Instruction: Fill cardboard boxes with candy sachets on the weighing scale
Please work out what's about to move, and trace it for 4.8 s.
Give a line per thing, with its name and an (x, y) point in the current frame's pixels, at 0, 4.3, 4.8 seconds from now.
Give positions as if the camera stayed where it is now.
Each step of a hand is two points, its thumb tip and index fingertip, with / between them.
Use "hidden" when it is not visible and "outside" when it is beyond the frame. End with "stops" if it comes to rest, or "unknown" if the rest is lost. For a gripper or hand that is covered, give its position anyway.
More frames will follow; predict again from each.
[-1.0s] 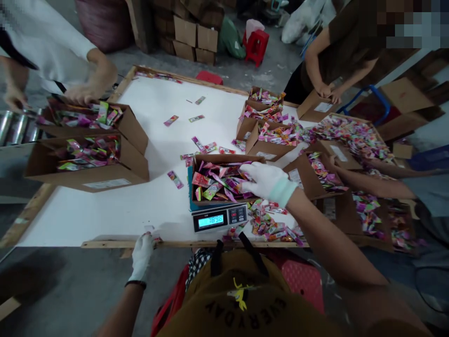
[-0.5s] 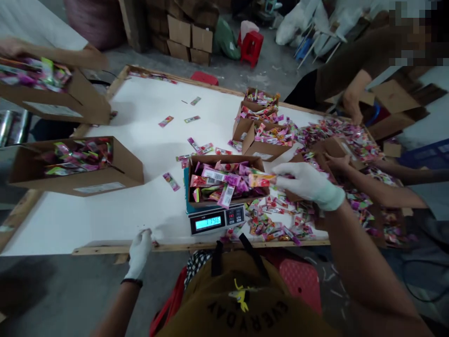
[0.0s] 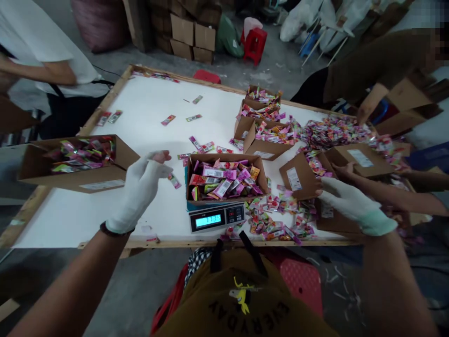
cardboard box of candy sachets: (224, 180) hidden (79, 161)
cardboard box of candy sachets: (270, 140) (217, 173) (217, 172)
right hand: (316, 190)/(314, 182) (233, 176)/(231, 168) (248, 160)/(244, 159)

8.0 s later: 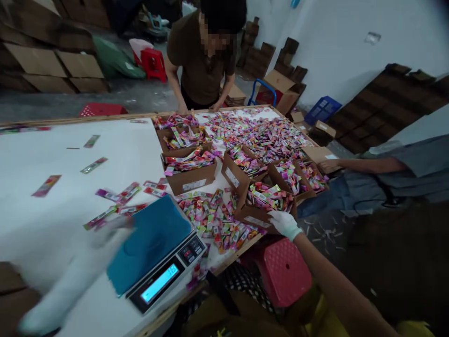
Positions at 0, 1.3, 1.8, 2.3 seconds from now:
cardboard box of candy sachets: (14, 298) (14, 298) outside outside
cardboard box of candy sachets: (265, 202) (131, 244) (111, 260) (111, 260)
right hand: (270, 218)/(266, 215) (148, 266)/(142, 262) (136, 250)/(131, 233) (136, 250)/(129, 250)

